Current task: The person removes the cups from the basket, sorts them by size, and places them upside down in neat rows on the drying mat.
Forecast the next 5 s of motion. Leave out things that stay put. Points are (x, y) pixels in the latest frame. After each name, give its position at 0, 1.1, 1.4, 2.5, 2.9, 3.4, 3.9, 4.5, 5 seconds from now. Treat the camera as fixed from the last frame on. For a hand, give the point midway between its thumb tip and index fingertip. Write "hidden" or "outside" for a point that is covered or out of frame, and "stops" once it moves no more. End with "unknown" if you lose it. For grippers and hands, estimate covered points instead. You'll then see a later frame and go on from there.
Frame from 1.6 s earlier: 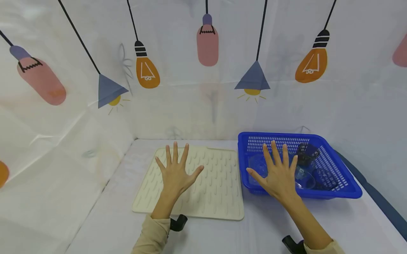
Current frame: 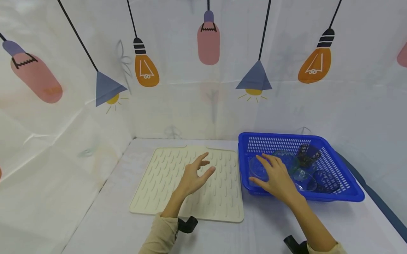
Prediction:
tall clear glass: (258, 169) (258, 169) (260, 167) (245, 162) (238, 164) (235, 164) (230, 163) (228, 160) (227, 159)
left hand: (212, 161) (219, 169) (219, 168) (233, 157) (234, 155) (237, 156) (231, 156) (212, 148) (207, 148)
right hand: (256, 170) (260, 168) (263, 162) (246, 154) (238, 156) (235, 156) (237, 157) (244, 166) (243, 167)

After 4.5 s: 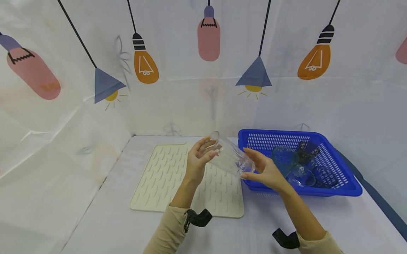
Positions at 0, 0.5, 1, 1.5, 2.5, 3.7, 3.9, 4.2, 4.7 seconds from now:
tall clear glass: (229, 157) (228, 155) (228, 154) (229, 152) (211, 143) (184, 142) (180, 145) (179, 149) (174, 150)
left hand: (213, 145) (208, 144) (208, 144) (208, 153) (147, 188) (138, 191) stops
right hand: (244, 163) (244, 163) (244, 162) (246, 153) (226, 135) (189, 133) (183, 136) (177, 140) (171, 141)

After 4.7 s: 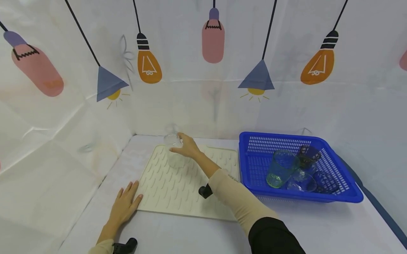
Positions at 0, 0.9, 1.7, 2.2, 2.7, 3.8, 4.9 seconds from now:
green glass: (280, 169) (280, 169) (280, 169) (280, 169) (280, 169) (279, 164) (267, 163)
left hand: (137, 191) (137, 191) (138, 190) (138, 191) (138, 191) (137, 190) (177, 176)
right hand: (172, 142) (197, 140) (269, 148) (289, 153) (288, 160) (288, 156) (271, 156)

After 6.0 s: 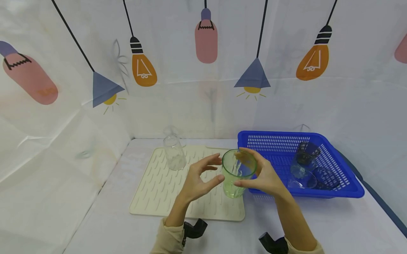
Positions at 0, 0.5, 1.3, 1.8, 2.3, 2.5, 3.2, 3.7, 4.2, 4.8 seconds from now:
green glass: (237, 172) (229, 176) (227, 178) (224, 175) (218, 169) (220, 168) (222, 167) (223, 167) (230, 166) (225, 161)
left hand: (223, 166) (229, 168) (231, 169) (229, 171) (212, 164) (209, 163) (207, 162) (207, 163) (207, 167) (176, 190)
right hand: (239, 167) (231, 171) (227, 174) (227, 173) (243, 169) (245, 169) (243, 170) (239, 172) (245, 167) (239, 155)

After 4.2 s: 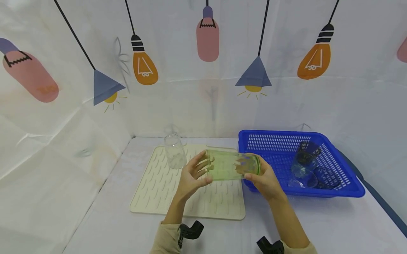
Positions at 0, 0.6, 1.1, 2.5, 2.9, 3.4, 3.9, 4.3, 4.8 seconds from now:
green glass: (231, 165) (226, 159) (217, 153) (199, 152) (197, 154) stops
left hand: (208, 166) (176, 189) (152, 197) (141, 202) unknown
right hand: (246, 166) (240, 154) (226, 146) (200, 144) (195, 146) (190, 147) (193, 147) (201, 147) (224, 148)

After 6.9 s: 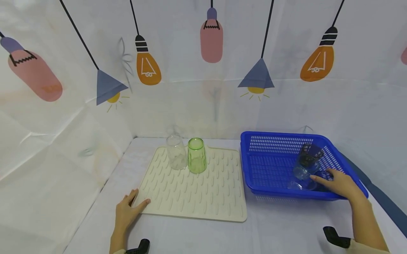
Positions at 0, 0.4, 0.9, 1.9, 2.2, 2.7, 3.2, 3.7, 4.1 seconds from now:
short smoky gray glass: (327, 181) (328, 179) (331, 172) (307, 167) (295, 166) (280, 165) (268, 167) (257, 171) (250, 173)
left hand: (140, 197) (140, 198) (141, 198) (141, 198) (141, 197) (141, 197) (142, 197) (162, 188) (178, 184)
right hand: (327, 175) (328, 181) (338, 172) (312, 162) (299, 164) (282, 164) (270, 165) (258, 169) (250, 172)

